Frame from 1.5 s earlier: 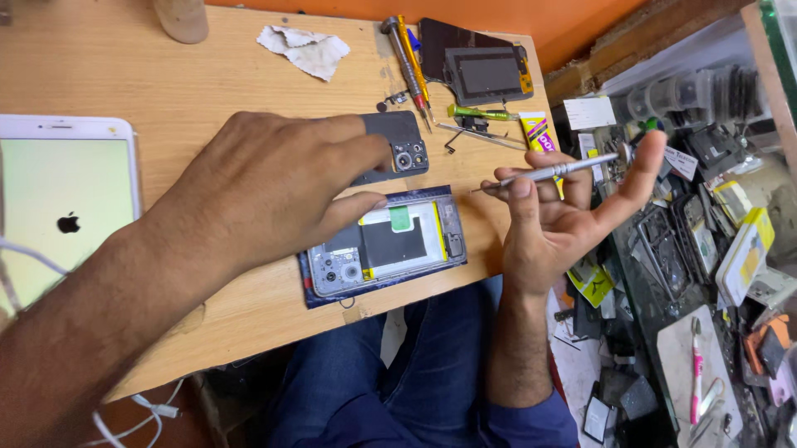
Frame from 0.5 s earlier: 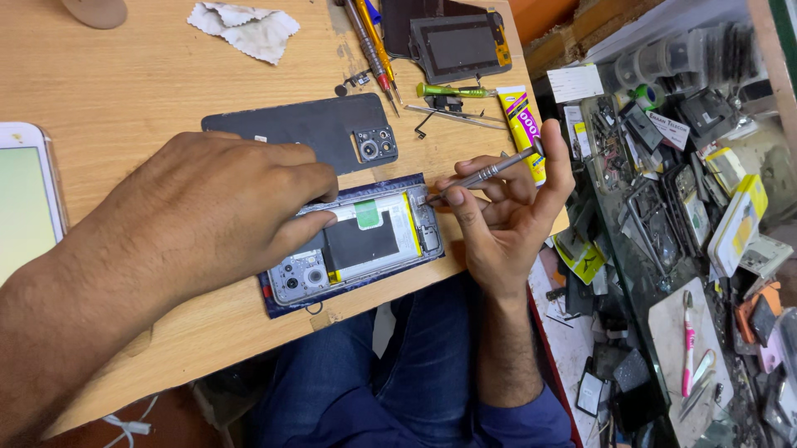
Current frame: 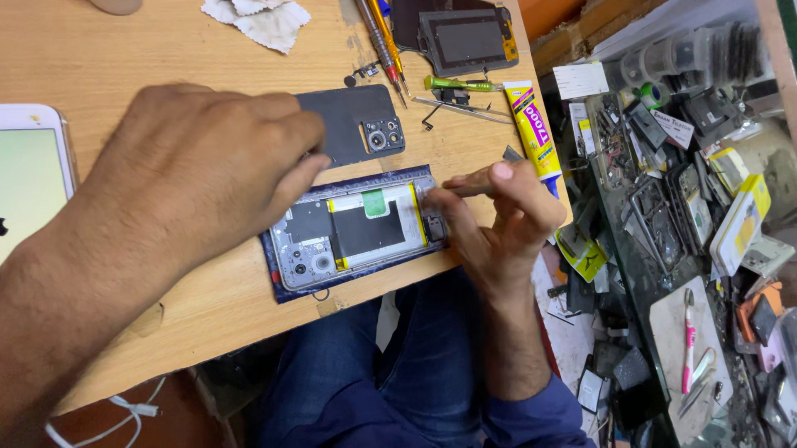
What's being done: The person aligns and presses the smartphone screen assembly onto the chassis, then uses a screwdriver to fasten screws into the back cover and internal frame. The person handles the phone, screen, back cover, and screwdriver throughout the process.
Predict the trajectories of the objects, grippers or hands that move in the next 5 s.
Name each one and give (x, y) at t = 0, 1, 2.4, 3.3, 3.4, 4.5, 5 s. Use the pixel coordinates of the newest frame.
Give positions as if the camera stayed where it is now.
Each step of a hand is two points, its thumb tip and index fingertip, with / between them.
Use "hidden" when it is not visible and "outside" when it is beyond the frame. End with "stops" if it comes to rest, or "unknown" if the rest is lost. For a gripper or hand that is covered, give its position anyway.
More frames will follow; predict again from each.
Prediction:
silver precision screwdriver: (471, 189) (464, 169) (472, 170) (479, 194) (477, 195) (462, 199) (478, 186)
left hand: (312, 172)/(274, 166) (300, 163)/(296, 158) (373, 182)/(351, 153) (289, 141)/(240, 115) (288, 139)/(240, 113) (273, 147)/(255, 142) (287, 160)/(256, 152)
right hand: (440, 191)/(505, 158) (444, 181)/(475, 137) (427, 177)/(589, 142) (451, 207)/(545, 163) (450, 207)/(542, 161) (440, 210)/(491, 168) (469, 196)/(523, 145)

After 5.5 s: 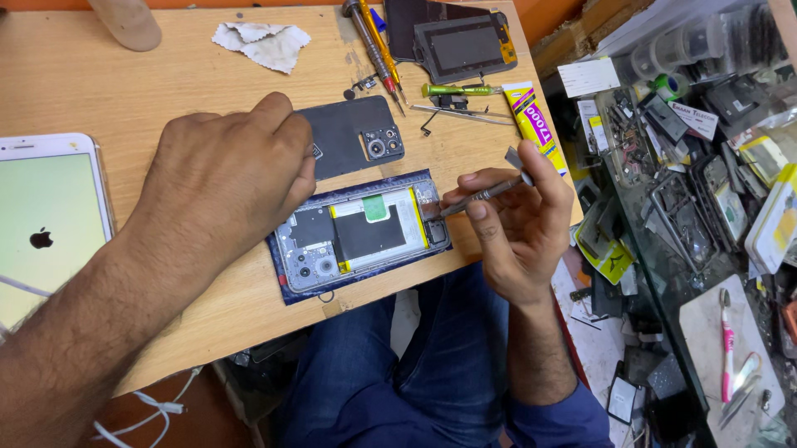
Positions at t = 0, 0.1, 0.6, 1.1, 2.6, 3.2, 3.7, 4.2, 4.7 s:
silver precision screwdriver: (478, 198) (479, 196) (469, 200) (457, 188) (500, 177) (467, 179) (471, 173) (463, 171) (485, 170)
left hand: (303, 156)/(272, 155) (301, 157)/(271, 157) (300, 146)/(269, 140) (370, 186)/(340, 169) (374, 183)/(305, 17) (350, 143)/(308, 64) (298, 146)/(283, 132) (306, 172)/(288, 161) (311, 148)/(279, 140)
right hand: (473, 206)/(523, 154) (475, 206)/(527, 156) (450, 209)/(477, 158) (444, 199)/(499, 118) (475, 184)/(575, 146) (461, 197)/(500, 155) (442, 182)/(477, 130) (442, 181)/(469, 127) (459, 185)/(542, 95)

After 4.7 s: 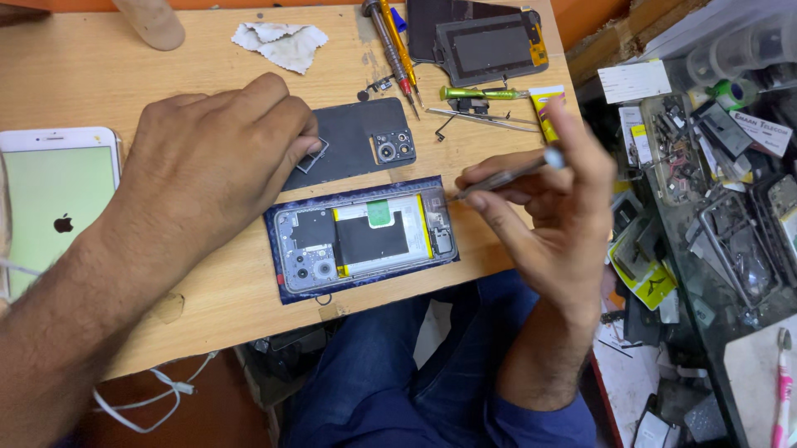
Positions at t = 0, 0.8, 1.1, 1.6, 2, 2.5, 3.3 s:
silver precision screwdriver: (501, 179) (497, 150) (513, 151) (519, 149) (510, 150) (530, 156) (495, 149)
left hand: (319, 147)/(287, 137) (425, 196)/(400, 187) (436, 195)/(415, 183) (446, 188)/(428, 178) (454, 190)/(437, 181) (449, 194)/(437, 182) (352, 292)/(312, 199)
right hand: (472, 194)/(569, 97) (474, 178)/(587, 86) (497, 173)/(606, 89) (502, 173)/(602, 93) (502, 172)/(582, 91) (507, 180)/(616, 101) (458, 170)/(553, 93)

